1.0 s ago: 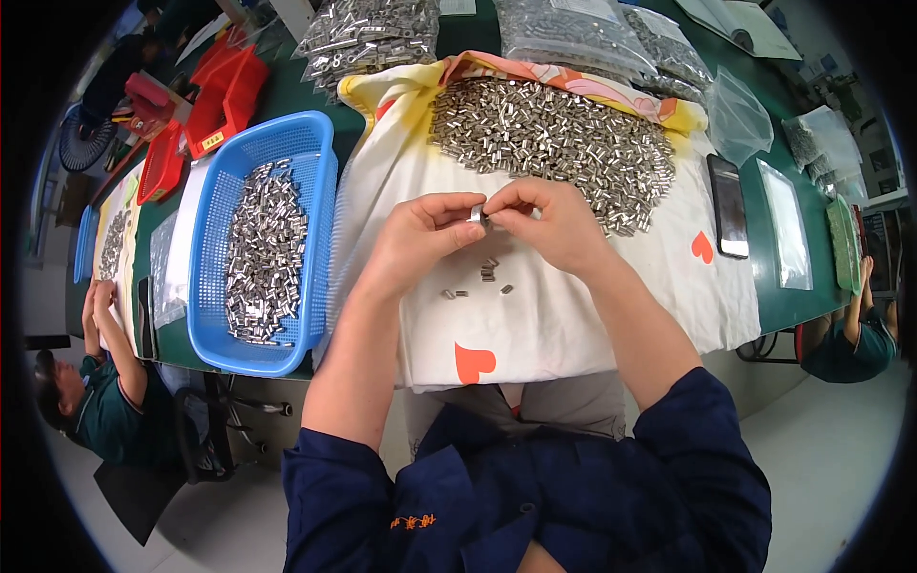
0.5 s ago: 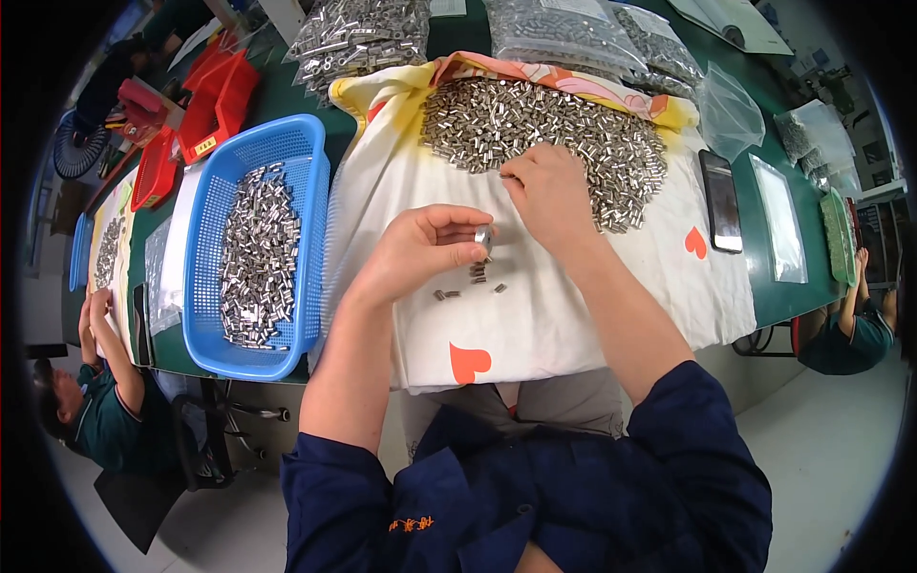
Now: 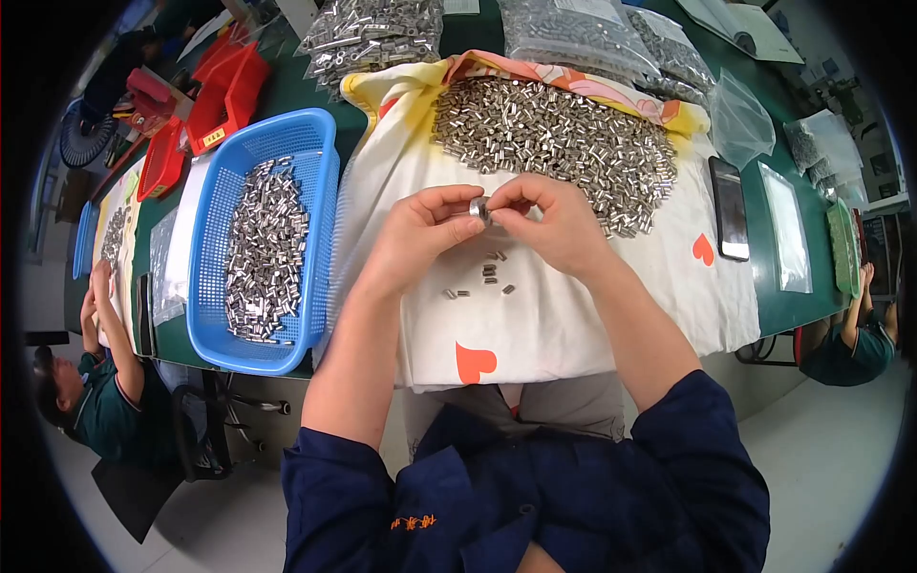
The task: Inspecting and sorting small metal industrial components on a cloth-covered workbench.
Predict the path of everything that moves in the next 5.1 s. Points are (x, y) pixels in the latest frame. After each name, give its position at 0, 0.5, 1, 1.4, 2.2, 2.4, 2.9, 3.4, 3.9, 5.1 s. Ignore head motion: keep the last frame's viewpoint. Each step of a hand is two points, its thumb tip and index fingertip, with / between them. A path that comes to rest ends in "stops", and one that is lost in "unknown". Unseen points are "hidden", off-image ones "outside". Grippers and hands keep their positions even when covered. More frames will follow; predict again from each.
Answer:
silver ring gauge: (479, 208) (482, 214) (488, 225) (498, 216) (490, 209) (477, 208) (491, 231) (485, 220) (483, 211) (484, 209)
left hand: (477, 223)/(480, 194) (483, 229)/(483, 199) (486, 241)/(492, 214) (498, 234)/(500, 205) (490, 226)/(491, 200) (476, 225)/(479, 197) (489, 247)/(497, 217) (484, 236)/(489, 205) (482, 227)/(485, 198) (483, 226)/(485, 197)
right hand: (501, 214)/(499, 208) (505, 223)/(504, 211) (532, 176)/(535, 171) (524, 190)/(525, 186) (508, 219)/(507, 210) (501, 217)/(495, 209) (540, 183)/(540, 177) (526, 186)/(527, 184) (504, 219)/(502, 208) (516, 195)/(515, 192)

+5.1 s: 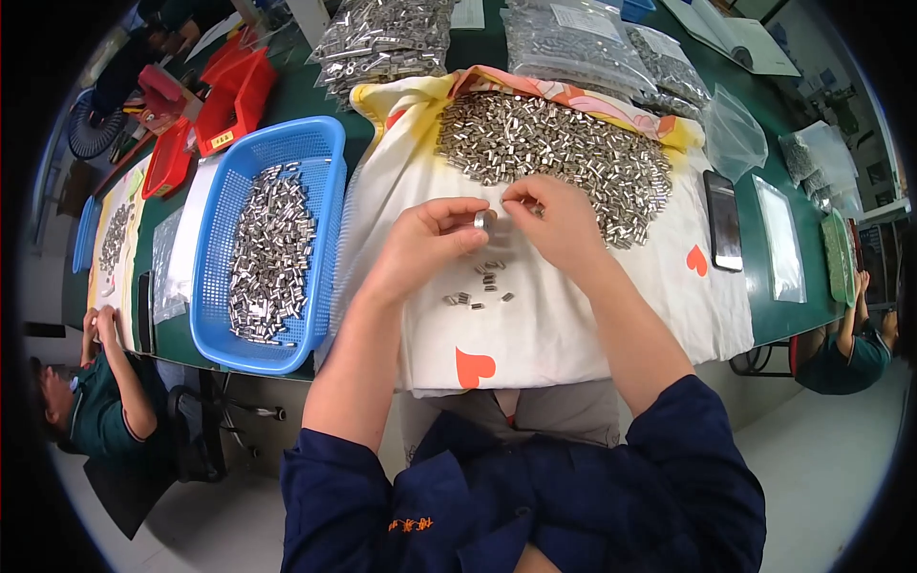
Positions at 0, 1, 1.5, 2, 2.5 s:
silver ring gauge: (483, 219) (493, 241) (485, 223) (479, 217) (481, 229)
left hand: (482, 236)/(484, 208) (492, 254)/(498, 229) (484, 240)/(488, 211) (478, 230)/(483, 203) (482, 241)/(485, 213)
right hand: (514, 206)/(513, 204) (540, 183)/(538, 177) (519, 197)/(518, 190) (499, 229)/(496, 220) (500, 229)/(499, 222)

